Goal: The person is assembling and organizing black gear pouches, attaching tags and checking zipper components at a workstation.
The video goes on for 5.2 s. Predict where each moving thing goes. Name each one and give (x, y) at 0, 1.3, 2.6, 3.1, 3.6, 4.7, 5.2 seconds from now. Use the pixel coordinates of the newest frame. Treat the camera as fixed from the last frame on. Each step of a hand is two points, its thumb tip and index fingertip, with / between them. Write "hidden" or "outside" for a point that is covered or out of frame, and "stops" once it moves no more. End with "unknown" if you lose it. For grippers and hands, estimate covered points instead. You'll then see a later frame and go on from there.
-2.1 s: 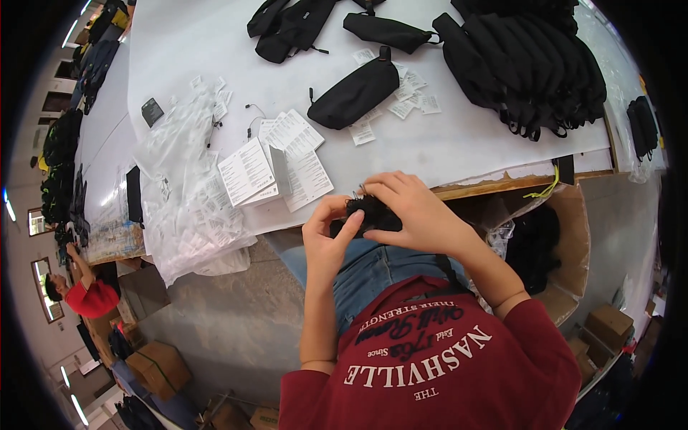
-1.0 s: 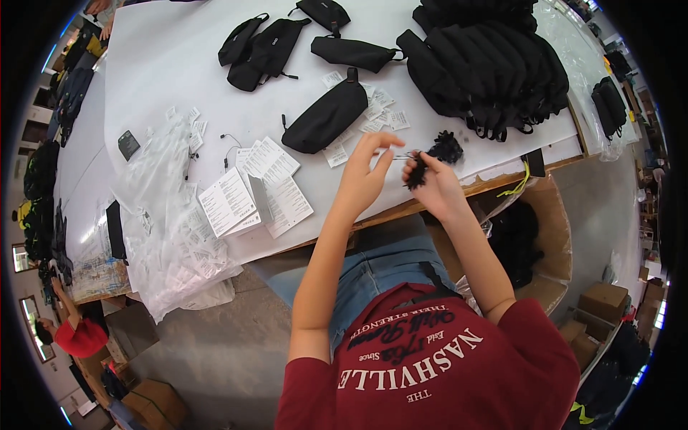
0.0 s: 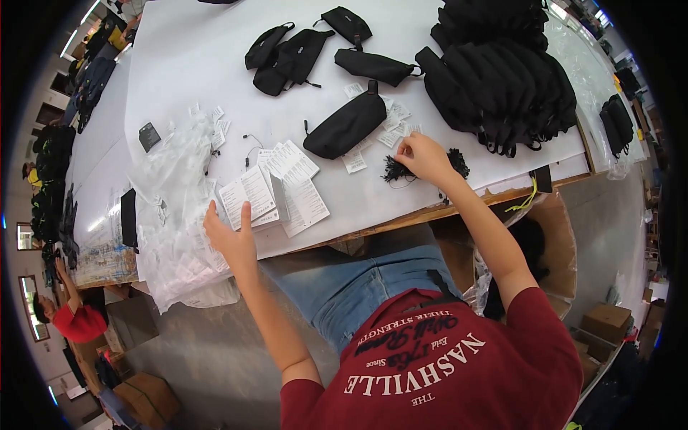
black and white hang tags: (246, 196) (264, 193) (353, 209) (351, 212) (345, 217) (320, 253) (351, 232)
single black tag string: hidden (425, 131) (377, 184) (371, 186) (368, 193) (318, 227) (341, 212)
left hand: (241, 204)/(213, 202) (258, 200)/(248, 205) (361, 204)/(352, 205) (360, 207)/(355, 195) (355, 208)/(351, 203) (286, 227)/(306, 234) (332, 210)/(334, 213)
right hand: (397, 159)/(405, 156) (420, 113)/(421, 113) (378, 194)/(377, 167) (375, 196)/(372, 180) (375, 197)/(371, 187) (325, 234)/(328, 225) (348, 222)/(350, 223)

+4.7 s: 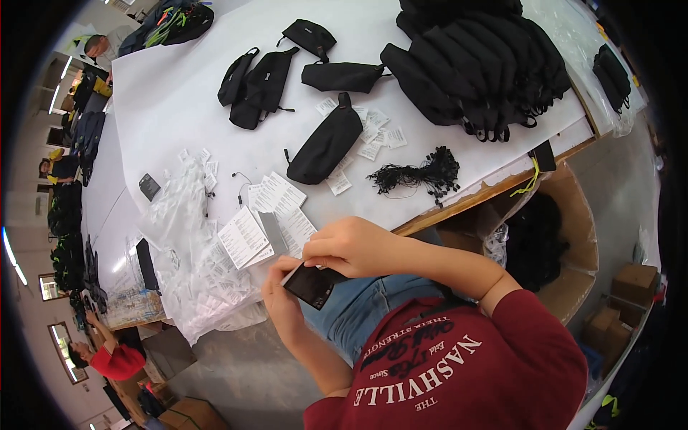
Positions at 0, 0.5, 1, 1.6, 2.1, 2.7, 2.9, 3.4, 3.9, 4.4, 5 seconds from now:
black zippered pouch: (326, 145) (326, 145) (339, 139) (323, 173) (317, 196) (317, 202) (318, 203) stops
black and white hang tags: (312, 284) (338, 259) (381, 224) (378, 225) (352, 221) (351, 254) (353, 256) (353, 259) (366, 262) (366, 259) (370, 252)
single black tag string: (303, 262) (325, 243) (389, 210) (374, 213) (336, 241) (345, 244) (347, 246) (348, 248) (350, 256) (341, 257) (354, 249)
left hand: (277, 265)/(298, 267) (317, 241)/(320, 243) (329, 153)/(334, 146) (342, 226)/(347, 214) (329, 246)/(325, 245) (339, 252)/(337, 250) (346, 254)/(343, 252) (346, 255)/(343, 256) (354, 258)/(350, 257) (328, 256)/(328, 252) (355, 255)/(352, 254)
right hand: (311, 267)/(312, 259) (331, 252)/(335, 252) (392, 227)/(396, 230) (376, 219)/(378, 218) (343, 244)/(343, 240) (356, 236)/(353, 225) (355, 240)/(349, 226) (354, 246)/(347, 232) (356, 261)/(351, 250) (367, 273)/(360, 259) (362, 238)/(366, 240)

